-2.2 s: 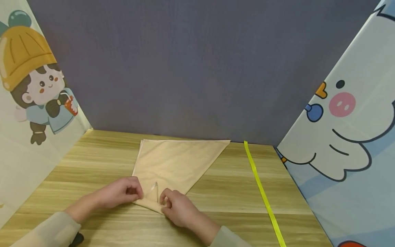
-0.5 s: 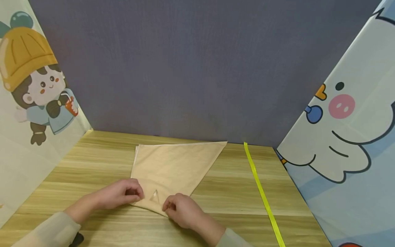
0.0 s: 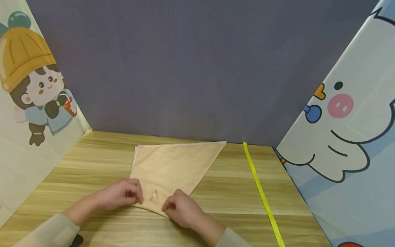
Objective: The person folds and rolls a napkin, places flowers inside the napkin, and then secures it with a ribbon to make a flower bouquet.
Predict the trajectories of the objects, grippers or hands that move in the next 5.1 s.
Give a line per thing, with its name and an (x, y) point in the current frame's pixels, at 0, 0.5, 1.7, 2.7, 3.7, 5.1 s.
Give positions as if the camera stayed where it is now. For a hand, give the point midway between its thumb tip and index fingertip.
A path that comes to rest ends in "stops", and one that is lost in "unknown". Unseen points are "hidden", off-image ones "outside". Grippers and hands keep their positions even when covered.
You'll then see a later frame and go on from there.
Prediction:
left hand: (140, 204) (139, 209) (148, 192) (149, 193) (146, 198) (150, 195)
right hand: (165, 216) (162, 219) (167, 213) (170, 212) (168, 214) (172, 208)

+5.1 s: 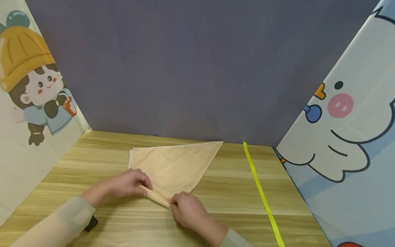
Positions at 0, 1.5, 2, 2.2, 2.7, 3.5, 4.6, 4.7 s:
left hand: (150, 195) (149, 203) (152, 197) (153, 195) (151, 197) (149, 197) (153, 193) (153, 194)

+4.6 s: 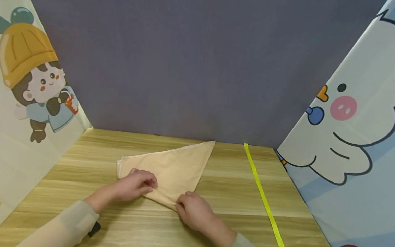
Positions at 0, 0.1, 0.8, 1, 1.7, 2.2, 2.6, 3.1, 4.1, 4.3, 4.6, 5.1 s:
left hand: (154, 193) (154, 193) (154, 200) (154, 200) (158, 194) (157, 192) (158, 197) (159, 195) (161, 197) (161, 200) (162, 197) (161, 195)
right hand: (176, 209) (176, 208) (174, 207) (171, 208) (174, 207) (176, 207) (176, 208) (179, 207) (179, 206) (179, 208) (181, 207) (185, 202)

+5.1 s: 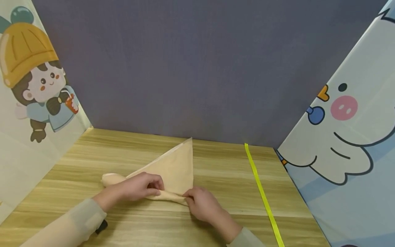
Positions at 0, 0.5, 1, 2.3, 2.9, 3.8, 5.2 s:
left hand: (161, 195) (154, 190) (148, 196) (152, 194) (149, 193) (147, 201) (148, 194)
right hand: (185, 201) (186, 200) (186, 199) (193, 199) stops

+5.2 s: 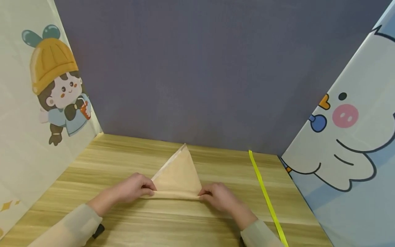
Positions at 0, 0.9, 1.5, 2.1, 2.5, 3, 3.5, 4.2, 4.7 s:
left hand: (155, 196) (158, 193) (159, 193) (160, 198) (160, 197) (160, 194) (160, 191) (163, 195) (168, 198)

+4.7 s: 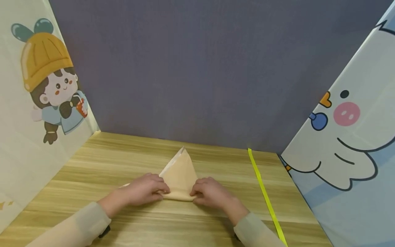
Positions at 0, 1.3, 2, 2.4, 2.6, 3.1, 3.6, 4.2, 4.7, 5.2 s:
left hand: (166, 198) (171, 193) (174, 195) (174, 192) (173, 191) (174, 195) (176, 195) (173, 194) stops
right hand: (193, 201) (192, 193) (190, 199) (192, 195) (192, 194) (191, 195) (193, 195) (194, 194) (193, 197) (193, 193)

